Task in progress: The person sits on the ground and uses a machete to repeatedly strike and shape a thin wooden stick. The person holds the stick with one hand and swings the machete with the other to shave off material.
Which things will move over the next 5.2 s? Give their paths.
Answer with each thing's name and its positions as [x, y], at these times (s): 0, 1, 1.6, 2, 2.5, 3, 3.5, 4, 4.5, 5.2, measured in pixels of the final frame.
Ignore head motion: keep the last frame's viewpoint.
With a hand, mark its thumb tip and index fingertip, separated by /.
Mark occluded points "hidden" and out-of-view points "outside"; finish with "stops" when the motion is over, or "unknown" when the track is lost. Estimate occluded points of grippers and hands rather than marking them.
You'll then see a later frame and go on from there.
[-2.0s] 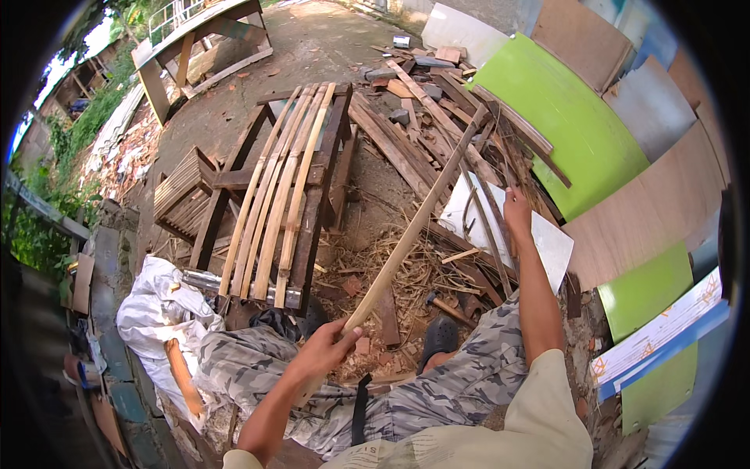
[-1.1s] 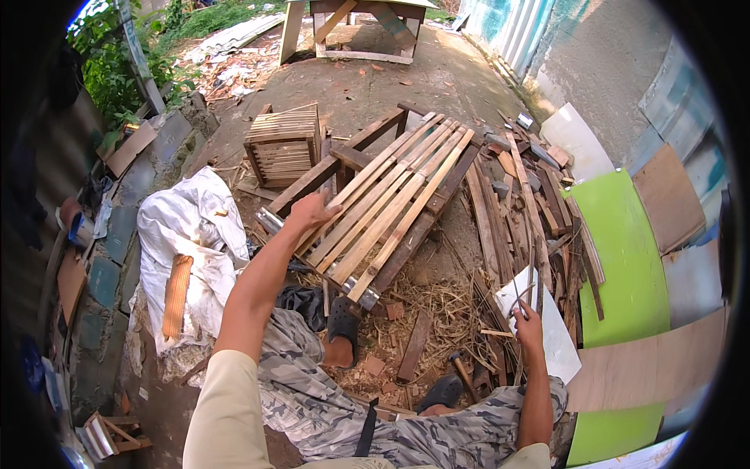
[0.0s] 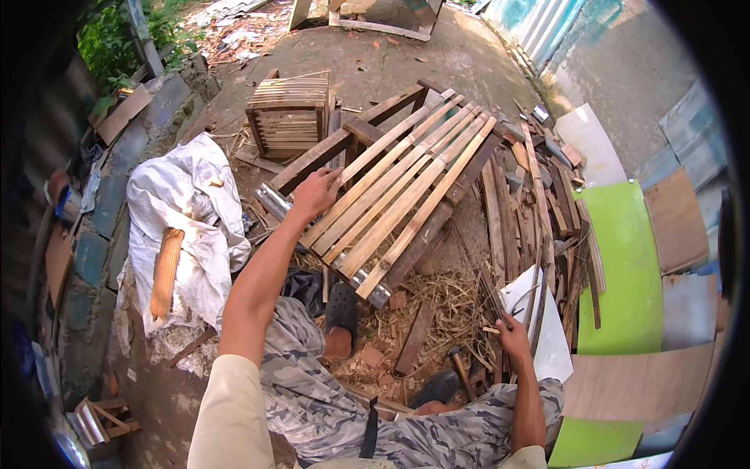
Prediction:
pale shaved bamboo slat: [373, 152] [355, 163] [365, 155] [375, 145] [385, 135] stops
dark weathered bamboo stick: [534, 285] [534, 285] [534, 285] [534, 285] [534, 285] [534, 285] [535, 327] [536, 322] [546, 295] [370, 228]
machete: [485, 285] [487, 285] [488, 287] [492, 292] [490, 336] [505, 366] [511, 369] [525, 352] [541, 344] [476, 352]
left hand: [339, 181]/[341, 169] [285, 182]/[278, 181] [293, 212]/[288, 227] [310, 201]/[293, 194] [453, 284]/[454, 272] [429, 335]/[433, 326] [388, 353]/[388, 342] [402, 356]/[401, 345] [477, 326]/[471, 321] [374, 187]/[422, 202]
right hand: [499, 323]/[503, 314] [497, 318]/[501, 307] [495, 316]/[499, 304] [501, 331]/[507, 321] [489, 368]/[497, 361] [500, 385]/[504, 388] [494, 395]/[499, 395] [503, 376]/[508, 377] [506, 370]/[513, 375] [452, 382]/[463, 376]

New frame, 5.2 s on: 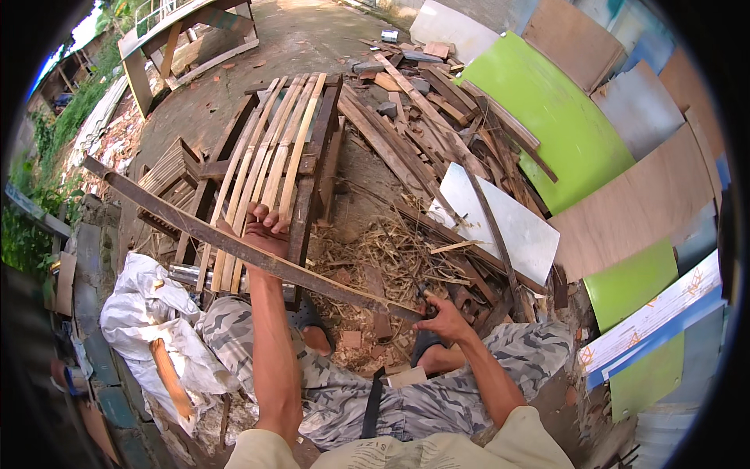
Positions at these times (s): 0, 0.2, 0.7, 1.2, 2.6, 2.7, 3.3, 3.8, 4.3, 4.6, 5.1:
dark weathered bamboo stick: [244, 250] [241, 251] [226, 238] [256, 226] [248, 223] [244, 229] [242, 245] [236, 244] [236, 220] [236, 230] [240, 238]
machete: [421, 287] [423, 288] [441, 270] [430, 273] [349, 289] [336, 278] [357, 287] [358, 290] [360, 299] [360, 288] [365, 306]
left hand: [217, 221]/[254, 205] [200, 232]/[233, 221] [246, 228]/[271, 242] [285, 220]/[299, 215] [279, 202]/[287, 229] [273, 205]/[284, 231] [266, 213]/[276, 237] [274, 216]/[285, 243] [277, 206]/[286, 237] [273, 210]/[283, 241] [270, 211]/[282, 239]
right hand: [415, 328]/[424, 316] [416, 327]/[423, 317] [434, 295]/[443, 304] [425, 300]/[430, 306] [357, 317]/[361, 307] [349, 313]/[355, 300] [362, 310]/[369, 316] [366, 314]/[373, 319] [361, 321]/[374, 334] [364, 319]/[367, 341] [364, 325]/[373, 331]

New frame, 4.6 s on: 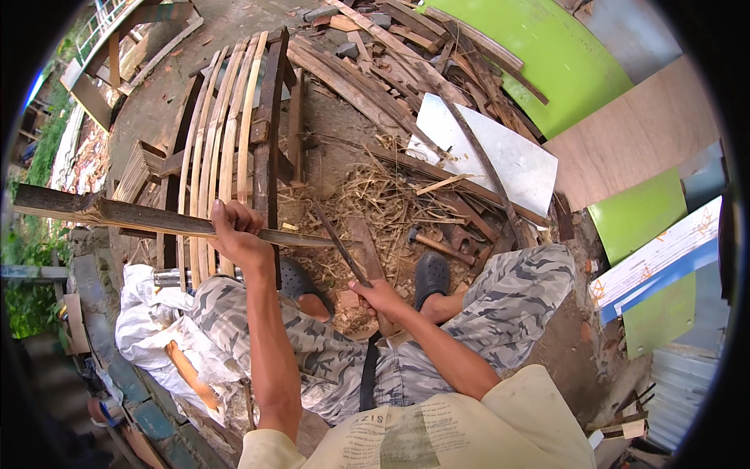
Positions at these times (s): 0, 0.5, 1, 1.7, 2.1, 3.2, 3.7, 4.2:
dark weathered bamboo stick: [193, 226] [204, 228] [207, 233] [204, 244] [200, 248] [210, 246] stops
machete: [341, 247] [351, 265] [356, 256] [297, 247] [298, 247] [348, 247] [371, 258] [350, 255]
left hand: [213, 201]/[232, 230] [211, 203]/[231, 229] [217, 205]/[234, 232] [207, 218]/[227, 240] [209, 220]/[227, 243] [212, 213]/[228, 236] [213, 222]/[228, 243] [210, 226]/[228, 248]
right hand: [351, 281]/[360, 302] [353, 285]/[364, 290] [360, 285]/[366, 288] [330, 286]/[338, 286] [336, 285]/[344, 284] [367, 276]/[374, 281] [380, 285]/[386, 290] [352, 281]/[360, 285]

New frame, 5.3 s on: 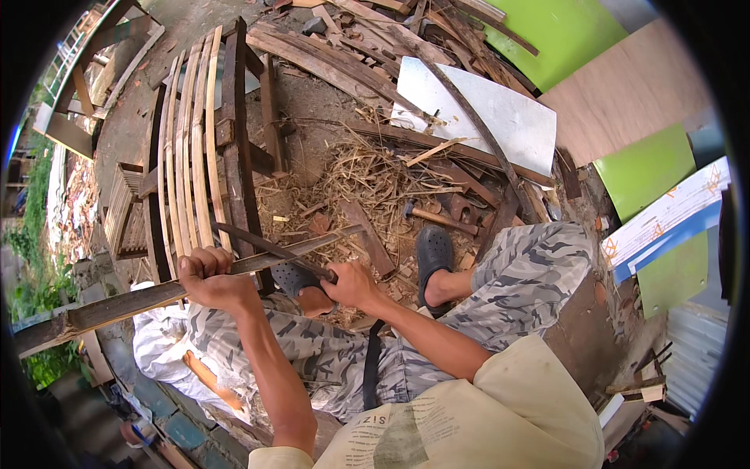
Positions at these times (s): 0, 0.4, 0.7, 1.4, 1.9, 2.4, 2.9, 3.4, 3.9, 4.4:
dark weathered bamboo stick: [187, 286] [195, 286] [194, 289] [195, 284] [193, 286] [197, 292] [195, 287] [187, 285] [193, 277] [206, 263]
machete: [282, 253] [321, 230] [347, 240] [330, 238] [293, 242] [292, 256] [343, 236] [320, 237] [309, 243] [342, 227]
left hand: [180, 262]/[203, 278] [188, 259]/[210, 278] [178, 263]/[200, 280] [177, 256]/[197, 275] [182, 259]/[202, 279] [185, 264]/[204, 282] [188, 258]/[207, 276] [187, 249]/[203, 264] [200, 243]/[214, 262] [202, 232]/[218, 253]
right hand: [330, 279]/[339, 275] [349, 268]/[355, 265] [363, 270]/[369, 272] [356, 269]/[363, 270] [333, 276]/[345, 274] [338, 276]/[348, 276] [363, 262]/[372, 267] [351, 269]/[362, 269] [349, 276]/[361, 277] [359, 274]/[368, 283]

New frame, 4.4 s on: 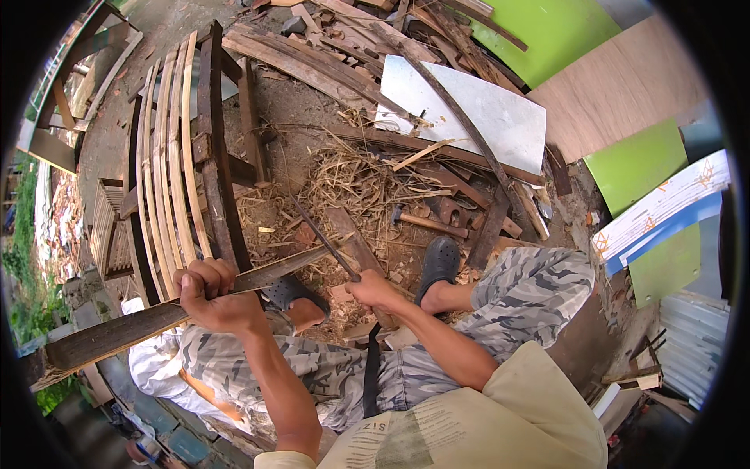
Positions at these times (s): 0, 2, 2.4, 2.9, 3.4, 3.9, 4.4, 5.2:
dark weathered bamboo stick: [191, 306] [184, 306] [183, 304] [184, 292] [172, 288] [174, 293] [175, 285] [173, 284]
machete: [327, 242] [359, 255] [357, 243] [307, 239] [321, 244] [327, 254] [354, 245] [326, 250]
left hand: [182, 276]/[202, 293] [170, 278]/[192, 295] [174, 275]/[198, 290] [166, 266]/[190, 282] [161, 263]/[184, 281] [163, 264]/[186, 281] [160, 259]/[185, 276] [158, 260]/[181, 277]
right hand: [348, 288]/[358, 296] [379, 289]/[386, 287] [374, 275]/[379, 280] [343, 275]/[351, 272] [348, 278]/[354, 278] [346, 280]/[358, 282] [364, 276]/[371, 275] [360, 284]/[368, 282]

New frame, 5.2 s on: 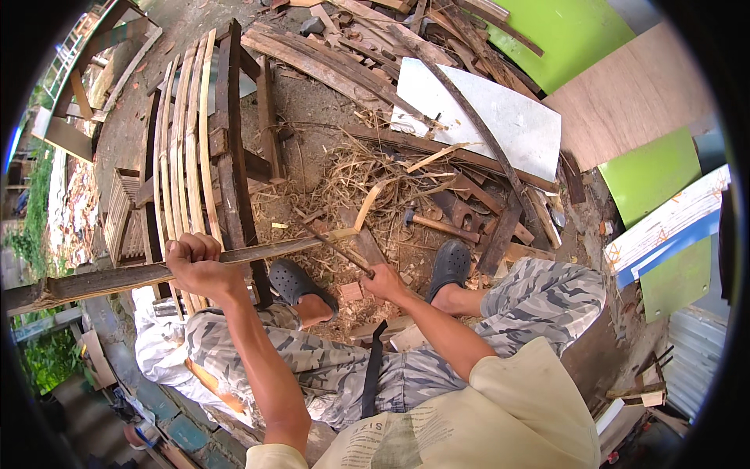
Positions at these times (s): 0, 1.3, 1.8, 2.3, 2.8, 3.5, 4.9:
dark weathered bamboo stick: [182, 270] [194, 282] [185, 268] [170, 261] [209, 274] [382, 225] [182, 160]
machete: [337, 247] [335, 243] [346, 246] [367, 242] [428, 160] [574, 105] [571, 106]
left hand: [169, 245]/[189, 262] [163, 264]/[180, 283] [163, 247]/[181, 265] [165, 236]/[183, 255] [124, 307]/[142, 314] [252, 308]/[257, 291] [110, 140]/[153, 92]
right hand: [369, 282]/[378, 281] [355, 281]/[363, 284] [364, 278]/[372, 278] [386, 275]/[393, 273] [433, 199]/[444, 210] [535, 98]/[516, 98] [541, 101]/[526, 98]

